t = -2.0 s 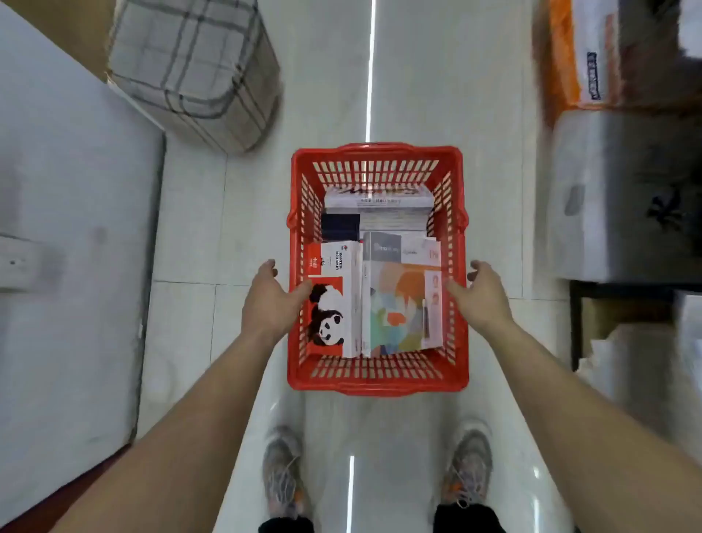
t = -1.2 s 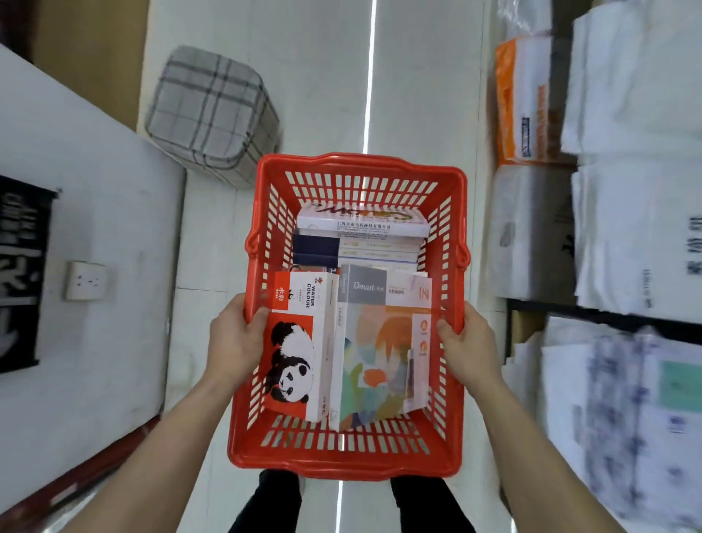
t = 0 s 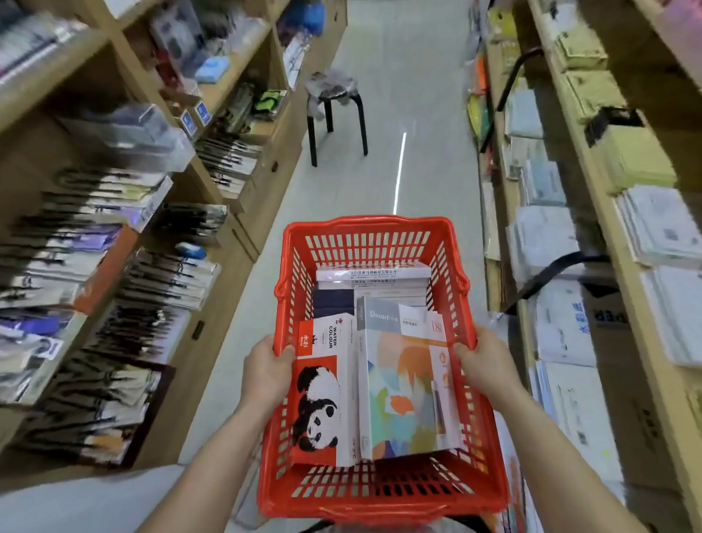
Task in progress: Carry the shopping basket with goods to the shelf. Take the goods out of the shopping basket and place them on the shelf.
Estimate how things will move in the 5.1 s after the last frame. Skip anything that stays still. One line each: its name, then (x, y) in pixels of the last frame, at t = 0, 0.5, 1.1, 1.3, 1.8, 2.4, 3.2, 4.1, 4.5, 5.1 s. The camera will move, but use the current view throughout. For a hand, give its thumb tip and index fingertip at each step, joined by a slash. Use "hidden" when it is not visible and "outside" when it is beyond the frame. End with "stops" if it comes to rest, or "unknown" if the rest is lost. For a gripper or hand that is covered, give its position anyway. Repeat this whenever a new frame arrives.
red plastic shopping basket: (378, 368) (368, 156) (346, 47) (344, 31) (327, 31) (327, 47) (331, 39) stops
paint box with pastel abstract cover: (408, 377) (389, 150) (359, 36) (356, 20) (335, 23) (332, 40) (305, 12) (299, 24) (298, 31) (284, 18)
white Marie's watercolour box: (373, 274) (358, 103) (341, 10) outside (328, 5) (329, 22) (327, 21) (324, 33) (325, 32) (311, 42)
red and white panda watercolour box: (325, 390) (334, 170) (321, 53) (322, 37) (309, 33) (309, 47) hidden (316, 43) stops
white Marie's box stacked with dark blue boxes: (367, 296) (357, 106) (339, 8) outside (325, 1) (326, 19) outside stops
left hand: (290, 342)/(296, 343) (306, 147)/(310, 150) (302, 36)/(306, 38) (305, 21)/(308, 22) (297, 24)/(298, 27) (300, 43)/(299, 45) (296, 18)/(295, 15) (289, 29)/(288, 25) (288, 34)/(285, 35) (274, 21)/(272, 24)
right hand: (453, 342)/(449, 340) (417, 133)/(414, 126) (384, 34)/(379, 31) (379, 19)/(374, 17) (357, 23)/(353, 23) (351, 41)/(348, 38) (338, 16)/(338, 19) (331, 27)/(333, 37) (326, 29)/(333, 35) (310, 51)/(313, 53)

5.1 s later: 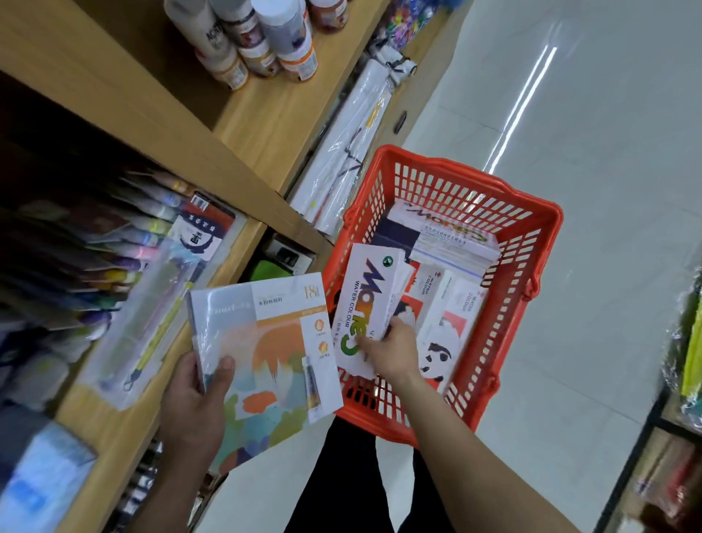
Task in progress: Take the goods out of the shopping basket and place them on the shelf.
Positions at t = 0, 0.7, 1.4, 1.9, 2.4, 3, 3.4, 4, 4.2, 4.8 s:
paint box with pastel abstract cover: (265, 365) (263, 360) (246, 381) outside outside outside outside stops
white Marie's watercolour box: (367, 308) (359, 308) (432, 421) hidden hidden hidden hidden hidden hidden hidden
red and white panda watercolour box: (388, 288) (387, 296) (497, 336) outside hidden hidden hidden hidden hidden hidden
left hand: (230, 356)/(224, 359) (218, 360)/(216, 354) (121, 498)/(99, 522) unknown
right hand: (358, 337)/(367, 325) (344, 308)/(377, 308) (405, 368)/(457, 311) unknown

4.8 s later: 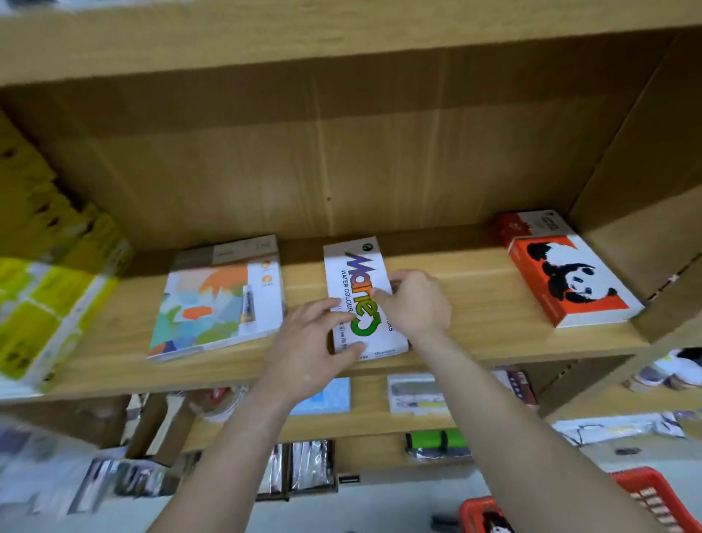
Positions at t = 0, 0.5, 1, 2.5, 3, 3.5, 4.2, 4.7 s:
white Marie's watercolour box: (364, 297) (342, 300) stops
pair of red and white panda watercolour boxes: outside outside outside outside outside outside outside (648, 515)
red and white panda watercolour box: outside outside outside outside outside outside outside (552, 475)
left hand: (362, 342)/(353, 313) (575, 486)/(569, 469) outside outside outside outside outside (522, 451)/(519, 415)
right hand: (372, 287)/(378, 284) (647, 475)/(637, 479) outside outside outside outside outside outside/(672, 474)

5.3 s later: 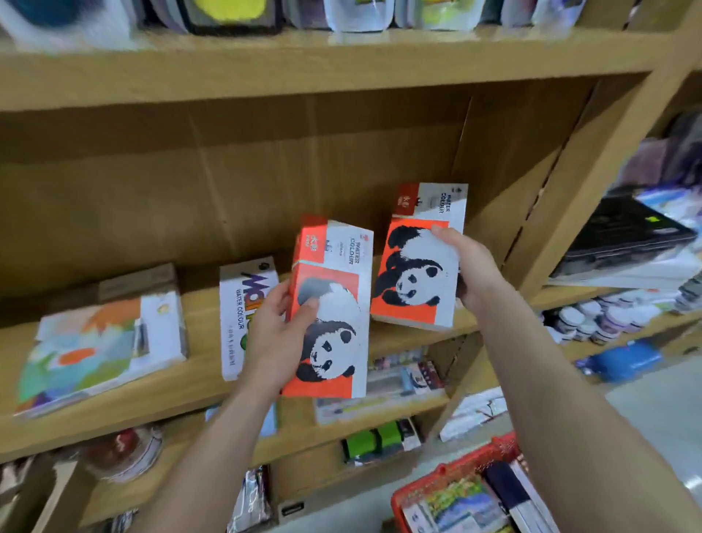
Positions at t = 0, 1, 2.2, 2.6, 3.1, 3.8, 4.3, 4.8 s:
pair of red and white panda watercolour boxes: (420, 256) (418, 259) (443, 269) (443, 269) (443, 269) hidden hidden hidden
red and white panda watercolour box: (329, 310) (361, 293) (437, 226) (452, 217) (448, 219) hidden hidden hidden
left hand: (315, 300)/(313, 282) (347, 277)/(343, 275) (425, 221)/(417, 230) (463, 225)/(439, 226) (465, 459)/(466, 455) (442, 483)/(443, 460) (443, 484)/(447, 463) (447, 485)/(448, 465)
right hand: (430, 230)/(430, 232) (417, 279)/(427, 260) (472, 274)/(476, 245) (493, 268)/(505, 239) outside/(568, 532) (456, 513)/outside (451, 510)/(484, 530) (450, 503)/(471, 518)

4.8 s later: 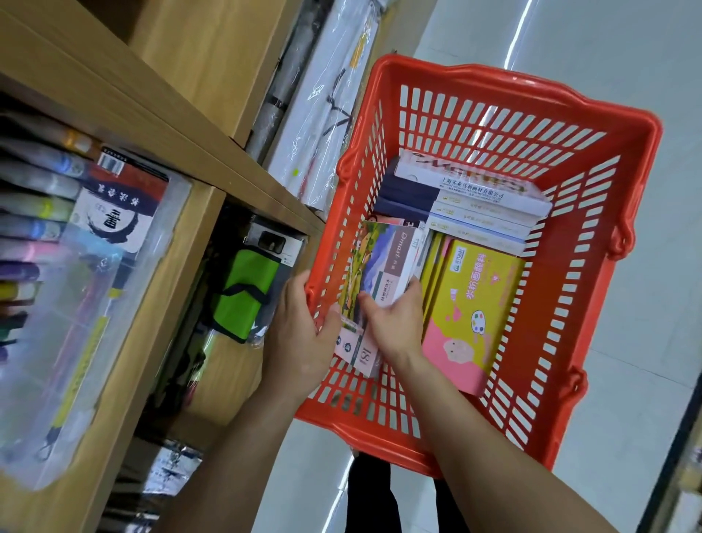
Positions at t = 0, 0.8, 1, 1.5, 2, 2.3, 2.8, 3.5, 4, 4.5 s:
Dmart paint boxes with landscape cover: (381, 295) (602, 343) (693, 314) (659, 294) (631, 293) (620, 297) (615, 294) (617, 295) (622, 291) (618, 296)
white Marie's box stacked with dark blue boxes: (463, 201) (463, 201) (463, 201) (474, 194) (474, 204) (473, 210) (459, 249) (428, 247) (429, 250) (449, 242)
left hand: (333, 302)/(315, 273) (401, 275)/(390, 248) (443, 223)/(405, 196) (431, 163)/(379, 168) (430, 200)/(386, 208) (441, 222)/(382, 219) (448, 315)/(369, 275) (424, 273)/(365, 242) (422, 273)/(383, 262) (441, 264)/(402, 231)
right hand: (363, 293)/(396, 275) (561, 340)/(619, 321) (625, 315)/(697, 300) (612, 304)/(664, 289) (596, 299)/(645, 280) (586, 306)/(633, 286) (587, 302)/(628, 283) (588, 301)/(640, 283) (603, 302)/(637, 279) (600, 301)/(636, 280)

